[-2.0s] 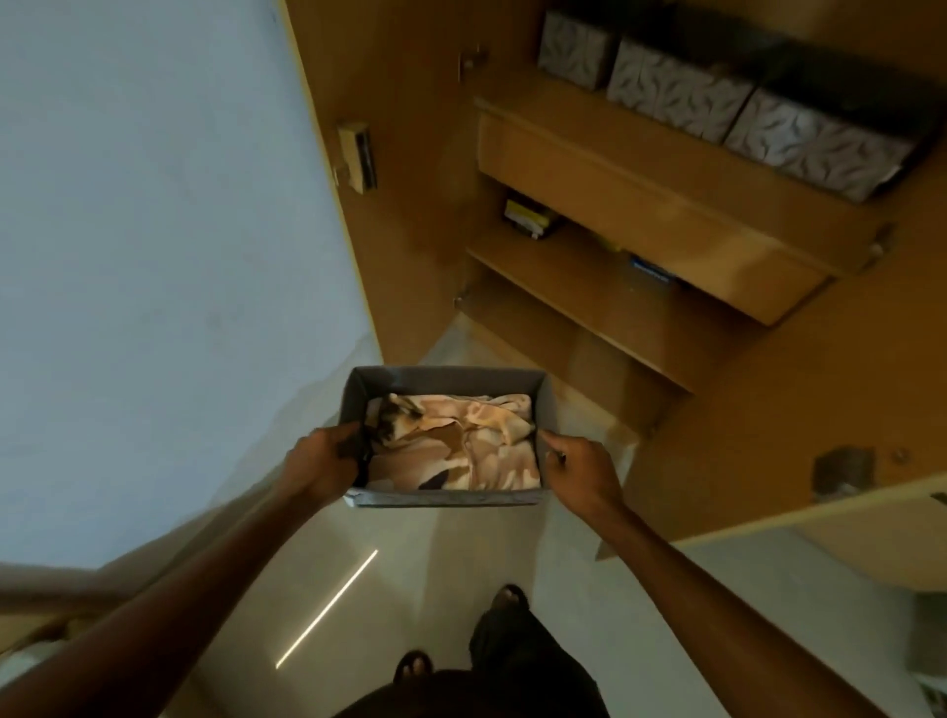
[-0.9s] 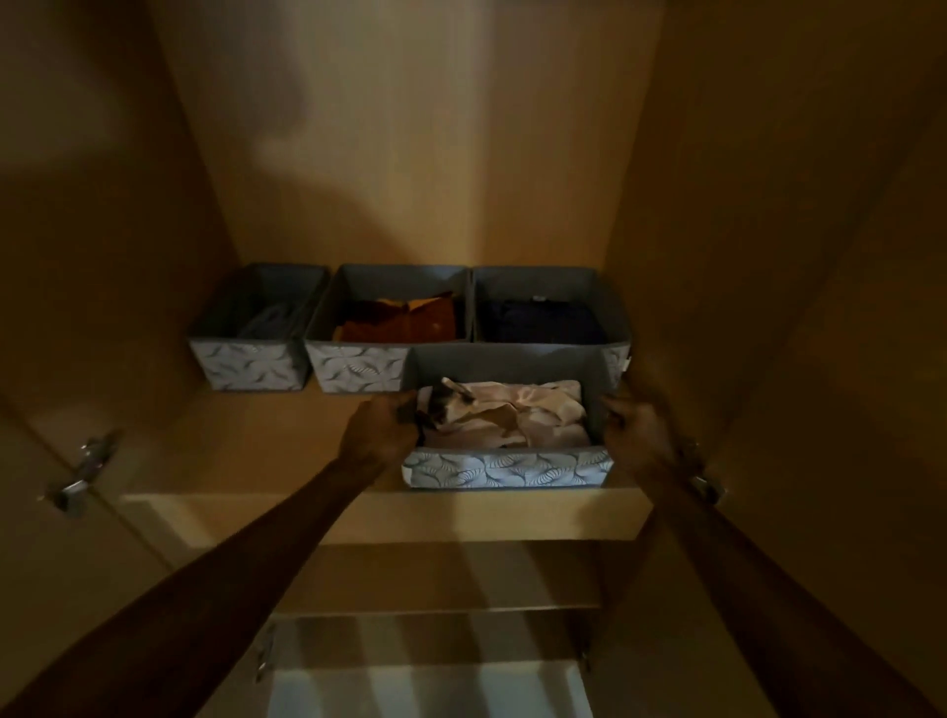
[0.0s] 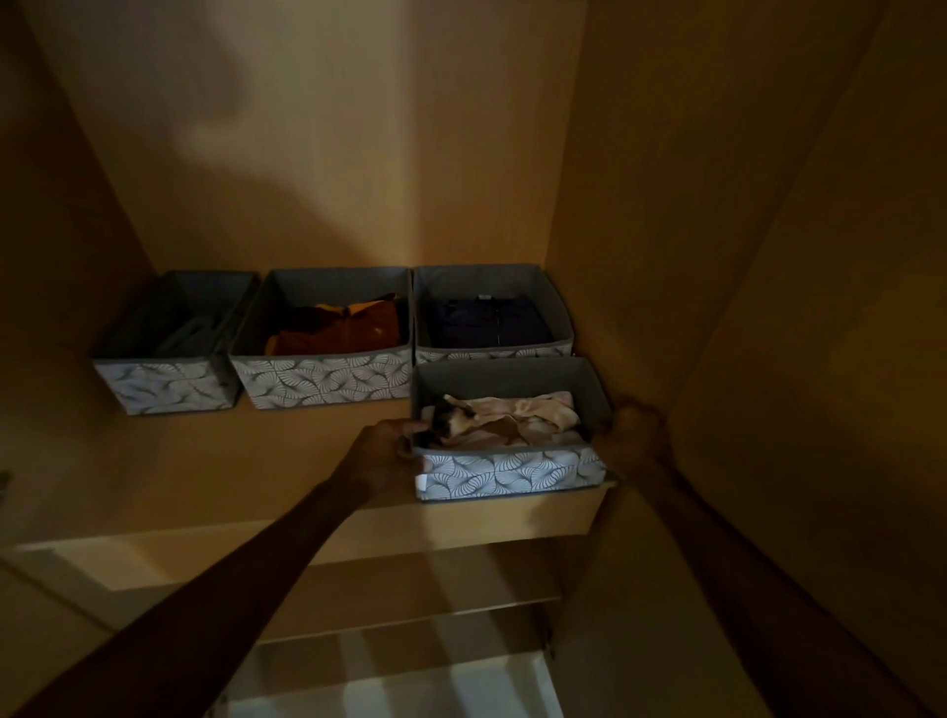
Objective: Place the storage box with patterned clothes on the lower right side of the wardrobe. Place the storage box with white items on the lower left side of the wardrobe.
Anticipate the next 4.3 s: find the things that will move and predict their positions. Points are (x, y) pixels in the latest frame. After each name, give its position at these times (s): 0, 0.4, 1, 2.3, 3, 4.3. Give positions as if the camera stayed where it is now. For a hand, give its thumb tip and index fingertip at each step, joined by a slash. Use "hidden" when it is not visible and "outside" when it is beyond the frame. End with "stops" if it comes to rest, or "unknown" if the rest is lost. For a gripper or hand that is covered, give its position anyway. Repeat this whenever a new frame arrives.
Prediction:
left hand: (437, 473)/(430, 434) (440, 461)/(438, 418) (438, 457)/(429, 411) outside unknown
right hand: (599, 428)/(613, 433) (596, 425)/(598, 435) (597, 438)/(598, 420) outside unknown

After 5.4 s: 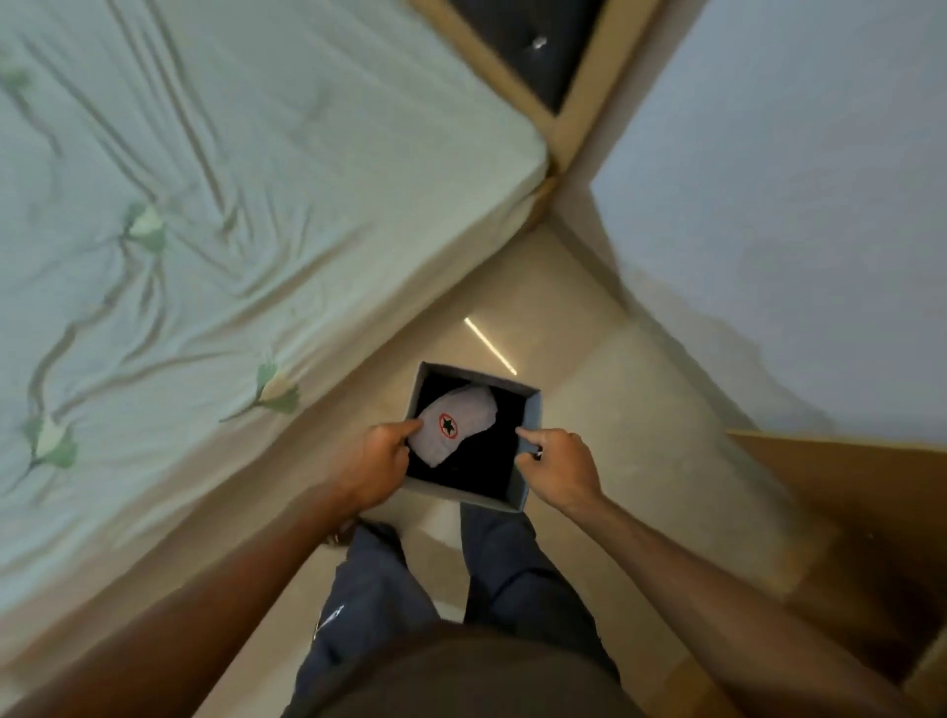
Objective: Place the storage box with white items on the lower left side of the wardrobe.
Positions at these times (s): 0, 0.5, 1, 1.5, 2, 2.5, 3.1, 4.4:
small gray storage box with white socks: (472, 435) (706, 415) (890, 558) outside outside outside outside outside
left hand: (400, 447)/(422, 420) (648, 375)/(677, 357) (887, 480)/(923, 495) outside outside outside outside outside
right hand: (525, 457)/(518, 429) (750, 480)/(749, 444) (907, 648)/(932, 632) outside outside outside outside outside

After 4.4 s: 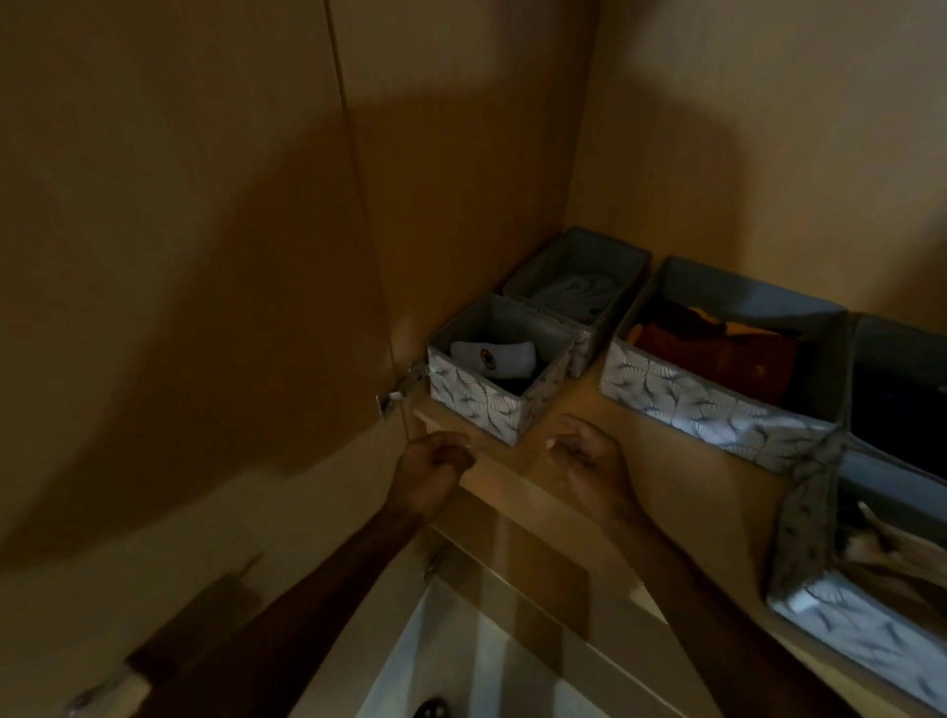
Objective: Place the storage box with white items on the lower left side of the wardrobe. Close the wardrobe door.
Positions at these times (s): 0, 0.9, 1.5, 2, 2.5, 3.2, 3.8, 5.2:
left hand: (467, 454)/(470, 444) outside unknown
right hand: (547, 444)/(550, 422) outside unknown

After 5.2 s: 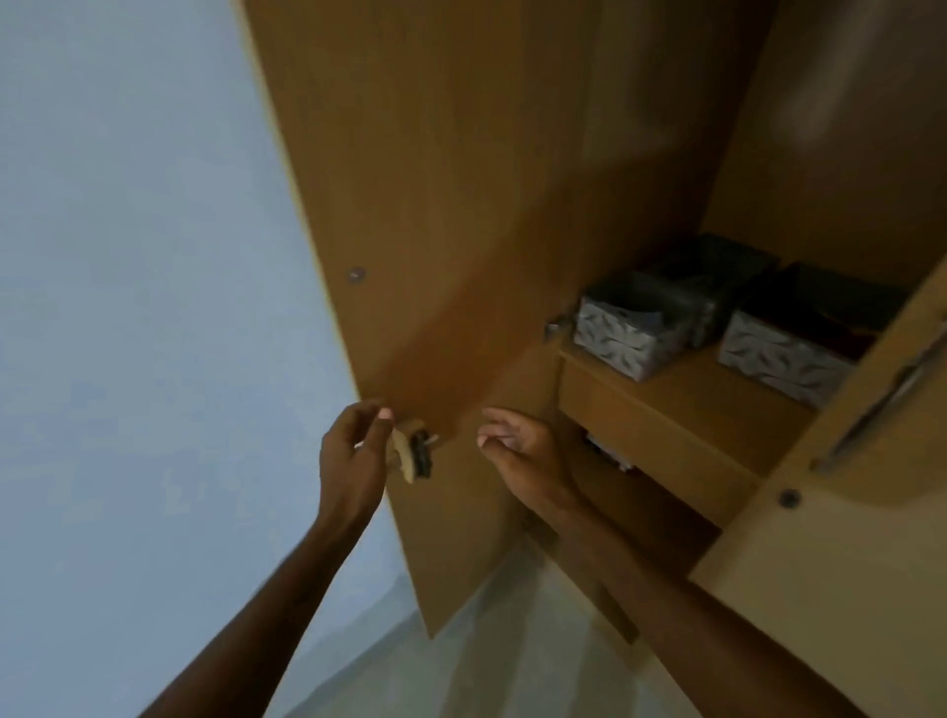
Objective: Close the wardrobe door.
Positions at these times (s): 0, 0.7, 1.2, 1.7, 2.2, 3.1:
wooden wardrobe door with keyhole: (843, 563) (843, 563) (843, 563) (843, 563) outside outside
wooden wardrobe door with latch block: (436, 266) (536, 254) (629, 273) (682, 238) (699, 233) (715, 265)
left hand: (387, 413)/(395, 407) (391, 368)/(407, 385) (546, 385)/(563, 396) (704, 381)/(714, 400) (798, 351)/(799, 370) (744, 396)/(740, 381)
right hand: (480, 440)/(482, 414) (415, 406)/(448, 394) (571, 436)/(629, 434) (739, 420)/(848, 390) (840, 376)/outside (811, 442)/outside

